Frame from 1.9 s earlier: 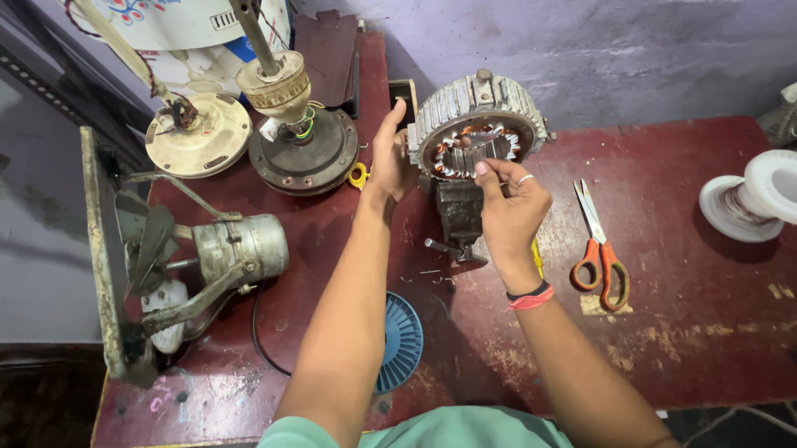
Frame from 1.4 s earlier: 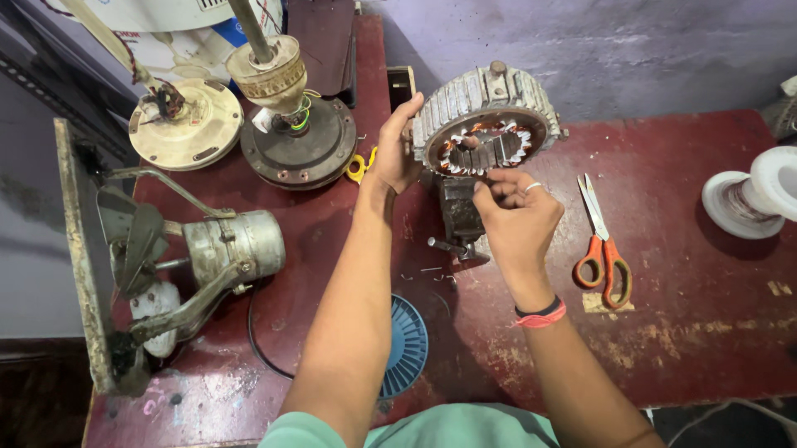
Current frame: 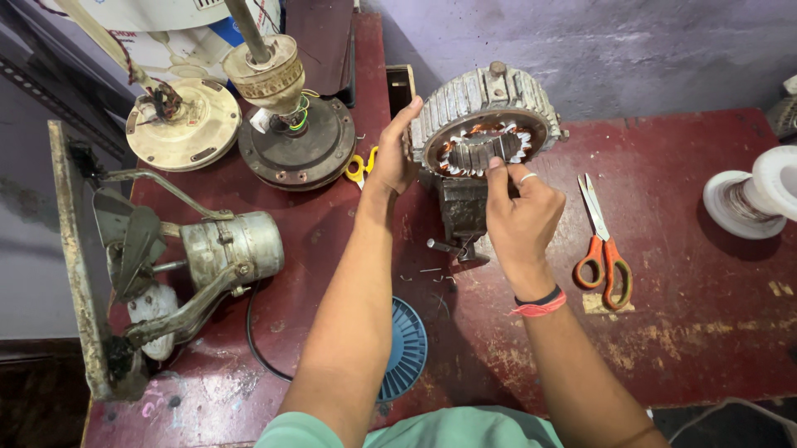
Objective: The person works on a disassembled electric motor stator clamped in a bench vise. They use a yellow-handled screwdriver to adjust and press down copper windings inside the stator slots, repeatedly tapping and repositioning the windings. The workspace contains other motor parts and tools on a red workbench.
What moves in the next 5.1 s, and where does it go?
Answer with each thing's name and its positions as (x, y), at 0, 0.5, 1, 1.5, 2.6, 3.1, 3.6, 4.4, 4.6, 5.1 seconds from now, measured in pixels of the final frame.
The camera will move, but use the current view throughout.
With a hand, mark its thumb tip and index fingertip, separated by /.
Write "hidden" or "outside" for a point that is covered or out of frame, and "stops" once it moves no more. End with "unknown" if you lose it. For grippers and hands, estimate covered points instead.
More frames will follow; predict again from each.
left hand: (414, 102)/(443, 105) (415, 105)/(441, 104) (416, 107)/(441, 101) (417, 110)/(442, 100) (403, 126)/(440, 113) (429, 190)/(434, 131) (472, 183)/(464, 141) stops
right hand: (497, 158)/(497, 179) (489, 157)/(493, 186) (489, 152)/(495, 164) (497, 157)/(500, 177) (494, 178)/(506, 187) (476, 178)/(481, 168) (482, 183)/(487, 176) (499, 176)/(499, 176) (514, 202)/(515, 204) (481, 188)/(489, 176)

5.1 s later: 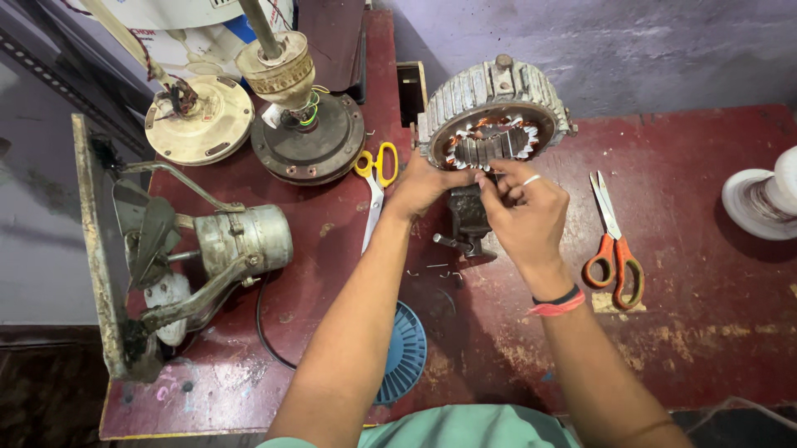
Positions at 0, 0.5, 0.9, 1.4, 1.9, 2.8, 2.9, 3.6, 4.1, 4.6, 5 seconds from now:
right hand: (485, 180)/(494, 167) (490, 177)/(487, 165) (496, 177)/(500, 167) (576, 161)/(560, 162) (517, 178)/(514, 119) (496, 180)/(503, 131) (497, 183)/(503, 132) (495, 181)/(497, 137) (480, 203)/(479, 174) (468, 208)/(478, 153) (500, 201)/(498, 214)

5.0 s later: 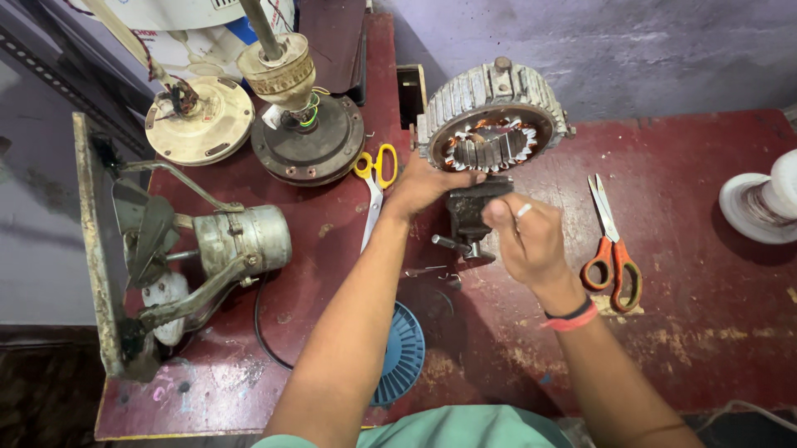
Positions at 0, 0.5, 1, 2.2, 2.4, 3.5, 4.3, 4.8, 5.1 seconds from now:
yellow-handled screwdriver: (538, 245) (538, 245) (538, 245) (538, 245) (553, 263) (577, 221) (558, 246) (537, 261) (525, 264)
right hand: (495, 204)/(493, 217) (544, 198)/(524, 237) (494, 394)/(517, 383) (551, 324)/(559, 314) (544, 278)/(558, 270) (542, 204)/(568, 200) (535, 221)/(563, 218) (525, 230)/(536, 229) (516, 233)/(521, 236)

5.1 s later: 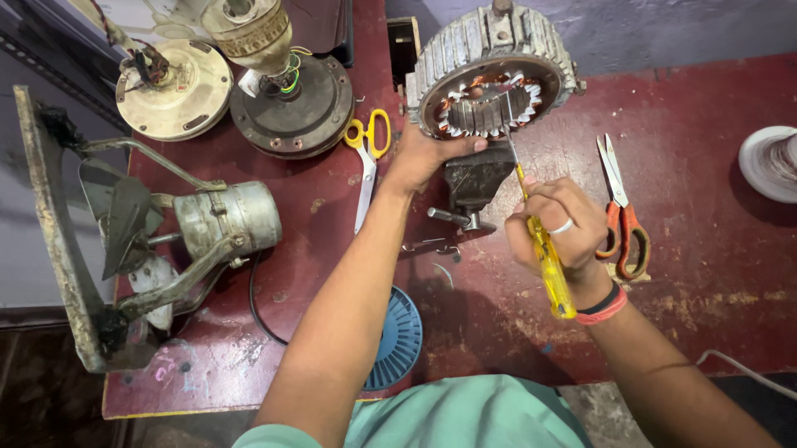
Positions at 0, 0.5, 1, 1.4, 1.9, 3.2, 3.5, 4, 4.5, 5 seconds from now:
yellow-handled screwdriver: (543, 246) (534, 229) (523, 216) (525, 215) (519, 213) (498, 219) (494, 217) (510, 237) (623, 248) (556, 283)
left hand: (485, 147)/(473, 97) (484, 146)/(473, 96) (482, 147)/(473, 98) (482, 146)/(473, 102) (481, 152)/(473, 106) (475, 146)/(469, 103) (474, 146)/(469, 111) (478, 147)/(468, 101) (486, 149)/(475, 97) (454, 165)/(438, 112)
right hand: (525, 203)/(531, 206) (518, 186)/(516, 181) (515, 175)/(514, 175) (512, 174)/(512, 167) (511, 174)/(509, 167) (485, 177)/(485, 171) (484, 176)/(482, 173) (493, 192)/(495, 189) (575, 234)/(569, 228) (534, 264)/(556, 281)

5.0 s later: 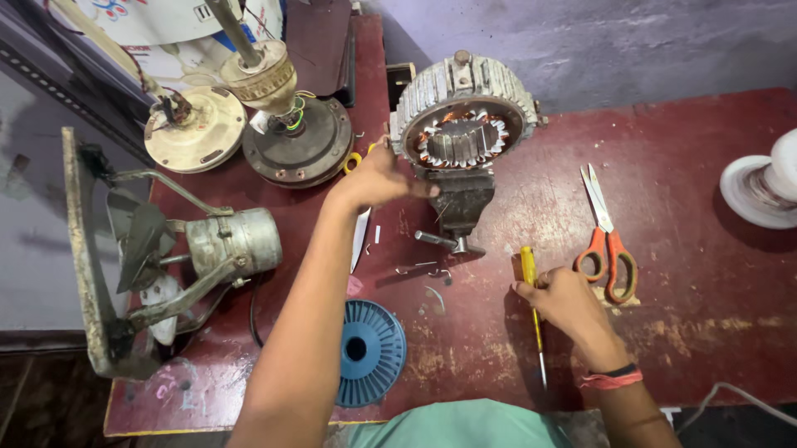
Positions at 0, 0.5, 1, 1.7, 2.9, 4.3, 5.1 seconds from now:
yellow-handled screwdriver: (533, 302) (516, 307) stops
left hand: (433, 192)/(420, 147) (473, 204)/(467, 193) (473, 235)/(476, 229) (466, 248)/(470, 238) (477, 200)/(490, 175) (460, 181)/(452, 178) (363, 99)/(414, 103)
right hand: (517, 287)/(540, 303) (503, 178)/(523, 108) (481, 168)/(483, 112) (469, 170)/(473, 121) (492, 229)/(493, 228) (486, 208)/(485, 197) (472, 155)/(464, 141)

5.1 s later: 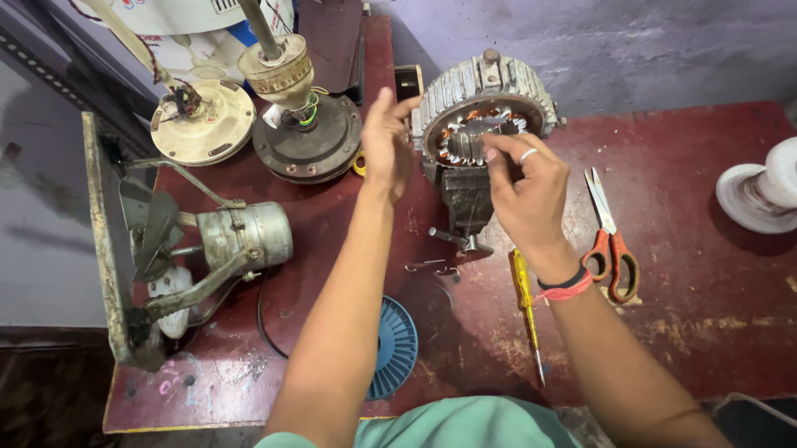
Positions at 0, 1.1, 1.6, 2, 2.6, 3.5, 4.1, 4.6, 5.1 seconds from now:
left hand: (383, 93)/(432, 99) (403, 94)/(449, 95) (417, 85)/(456, 98) (424, 92)/(450, 99) (421, 90)/(448, 96) (420, 85)/(461, 95) (422, 107)/(439, 91) (423, 106)/(440, 92) (425, 97)/(454, 95)
right hand: (495, 150)/(488, 136) (492, 145)/(489, 134) (483, 133)/(481, 124) (484, 151)/(483, 132) (503, 186)/(504, 184) (499, 161)/(497, 178) (497, 164)/(495, 181) (504, 183)/(502, 201) (488, 168)/(551, 134)

